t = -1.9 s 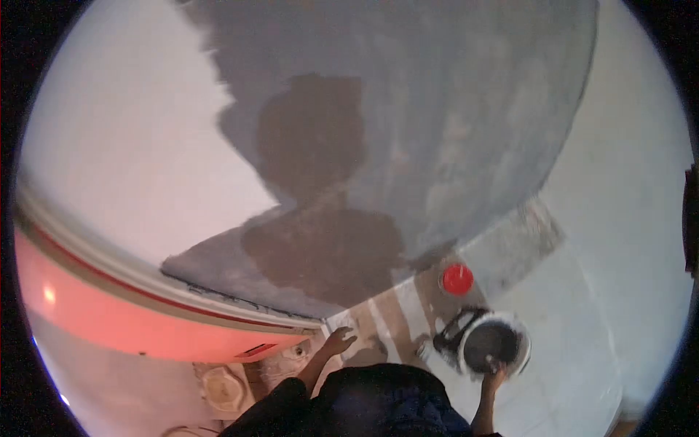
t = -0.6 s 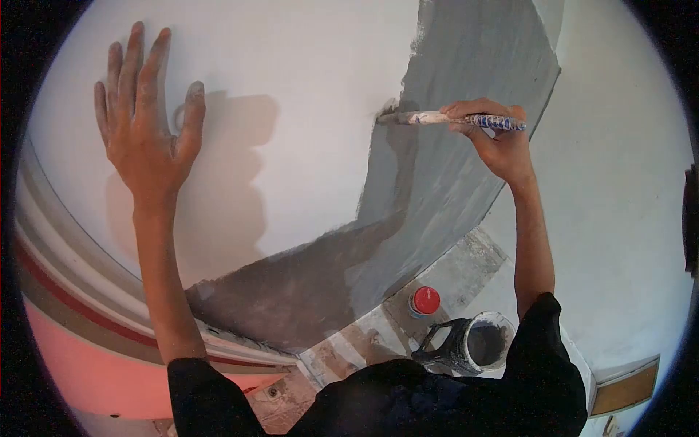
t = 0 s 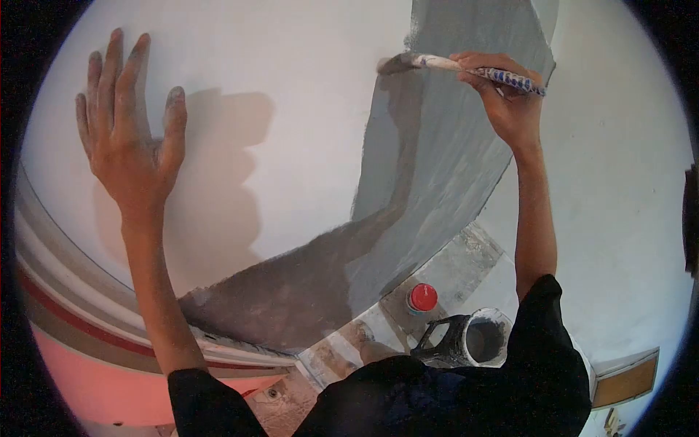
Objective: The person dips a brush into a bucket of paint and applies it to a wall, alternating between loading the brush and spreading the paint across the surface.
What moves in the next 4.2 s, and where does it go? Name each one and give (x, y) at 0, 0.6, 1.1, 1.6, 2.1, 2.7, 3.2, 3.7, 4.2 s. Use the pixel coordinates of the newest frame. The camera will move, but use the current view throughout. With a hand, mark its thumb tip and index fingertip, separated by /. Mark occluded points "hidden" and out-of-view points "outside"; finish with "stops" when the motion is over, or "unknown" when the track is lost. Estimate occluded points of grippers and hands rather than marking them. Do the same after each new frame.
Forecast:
paintbrush with blue and white handle: (461, 67) (444, 109) (452, 123) (452, 75) (456, 105) (456, 77) (472, 62) (479, 64) outside
right hand: (464, 74)/(462, 63) (444, 118)/(440, 108) (456, 132)/(455, 124) (450, 82)/(448, 74) (456, 113)/(452, 102) (456, 85)/(452, 75) (472, 68)/(470, 56) (479, 69)/(476, 59) outside

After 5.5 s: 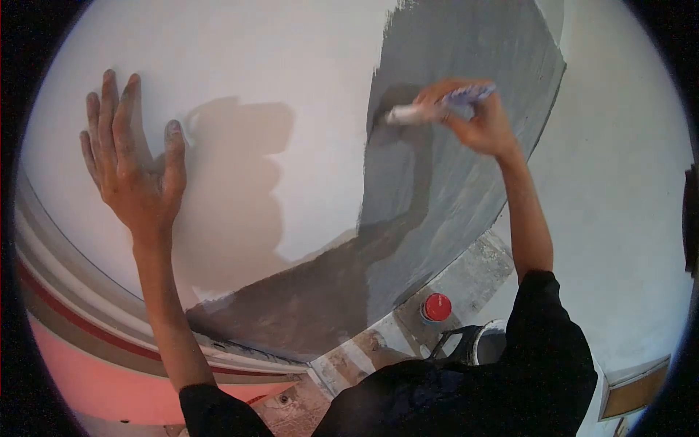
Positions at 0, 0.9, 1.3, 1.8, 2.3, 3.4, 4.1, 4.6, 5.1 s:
paintbrush with blue and white handle: (435, 107) (462, 74) (450, 62) (445, 48) (444, 24) outside (487, 16) (496, 19) (493, 2)
right hand: (435, 116)/(429, 103) (462, 79)/(463, 66) (445, 71)/(442, 60) (439, 61)/(435, 46) (440, 35)/(436, 19) outside (485, 17)/(487, 10) (492, 23)/(495, 12) (490, 2)/outside

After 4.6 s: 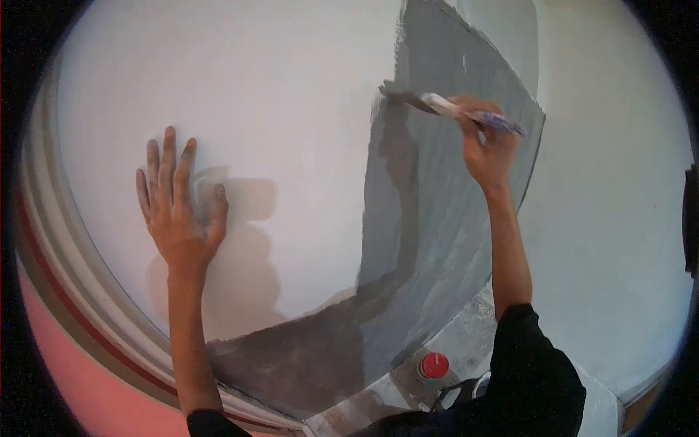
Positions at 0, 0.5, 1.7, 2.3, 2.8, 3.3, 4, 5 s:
paintbrush with blue and white handle: (459, 111) (454, 102) (440, 82) (443, 104) (433, 112) (420, 127) (422, 121) (430, 145)
right hand: (457, 114)/(458, 106) (452, 102)/(450, 98) (437, 80)/(438, 75) (438, 101)/(440, 94) (428, 112)/(426, 107) (416, 127)/(415, 123) (418, 121)/(416, 115) (426, 147)/(432, 139)

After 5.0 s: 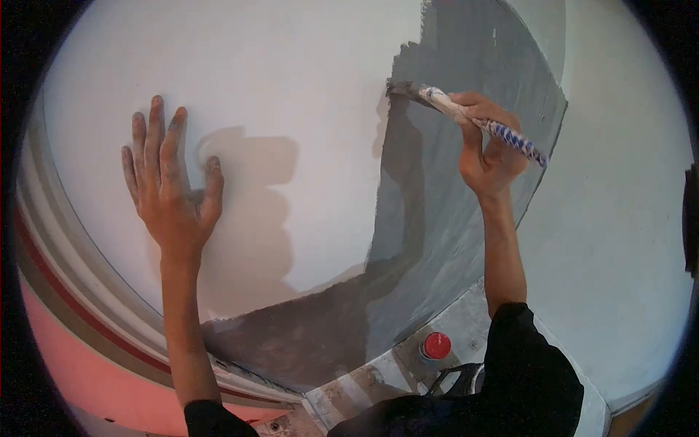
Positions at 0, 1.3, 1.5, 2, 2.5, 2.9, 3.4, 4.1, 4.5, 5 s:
paintbrush with blue and white handle: (464, 115) (501, 41) (427, 202) (461, 156) (457, 171) (401, 234) (422, 219) (461, 136) (463, 25) (467, 1)
right hand: (459, 116)/(468, 108) (509, 45)/(507, 32) (432, 208)/(424, 195) (455, 166)/(456, 154) (458, 181)/(456, 168) (408, 238)/(399, 231) (431, 220)/(424, 211) (466, 136)/(462, 127) (471, 19)/(464, 12) outside

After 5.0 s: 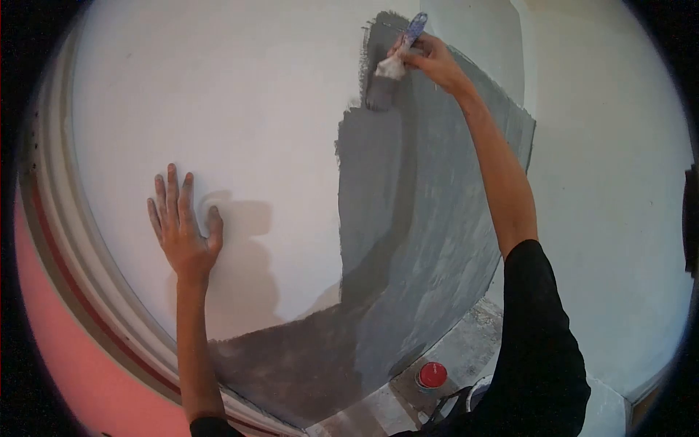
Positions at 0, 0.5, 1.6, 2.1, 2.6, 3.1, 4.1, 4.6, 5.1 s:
paintbrush with blue and white handle: (396, 60) (432, 58) (434, 309) (478, 371) (520, 417) (496, 399) (487, 400) (512, 396) (494, 407)
left hand: (206, 208)/(190, 172) (205, 211)/(191, 172) (210, 227)/(193, 195) (412, 405)/(410, 400) (470, 426)/(466, 418) (480, 419)/(464, 407) (479, 419)/(463, 408) (456, 428)/(445, 419) outside
right hand: (402, 54)/(398, 46) (430, 56)/(430, 50) (442, 310)/(445, 306) (488, 378)/(483, 372) (524, 417)/(521, 415) (495, 406)/(494, 397) (485, 407)/(485, 398) (513, 398)/(513, 397) (488, 409)/(492, 403)

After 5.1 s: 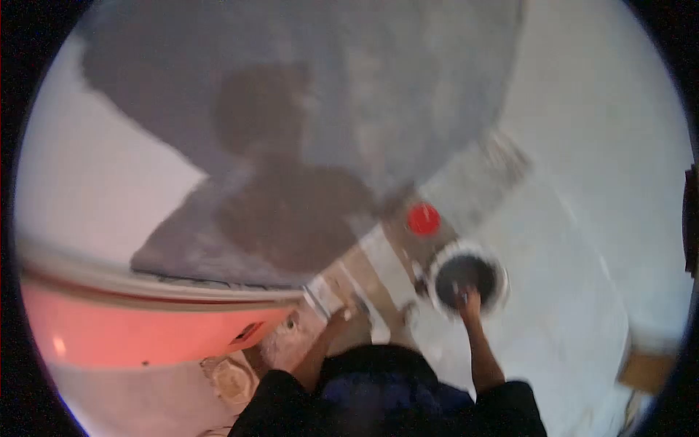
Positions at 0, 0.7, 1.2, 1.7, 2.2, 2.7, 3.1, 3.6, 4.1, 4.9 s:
paintbrush with blue and white handle: (463, 293) (476, 292) (366, 154) hidden hidden hidden hidden hidden hidden hidden
left hand: (351, 317)/(352, 312) (314, 282)/(312, 269) (82, 210)/(66, 197) unknown
right hand: (456, 293)/(462, 286) (477, 292)/(477, 287) (367, 170)/(380, 159) unknown

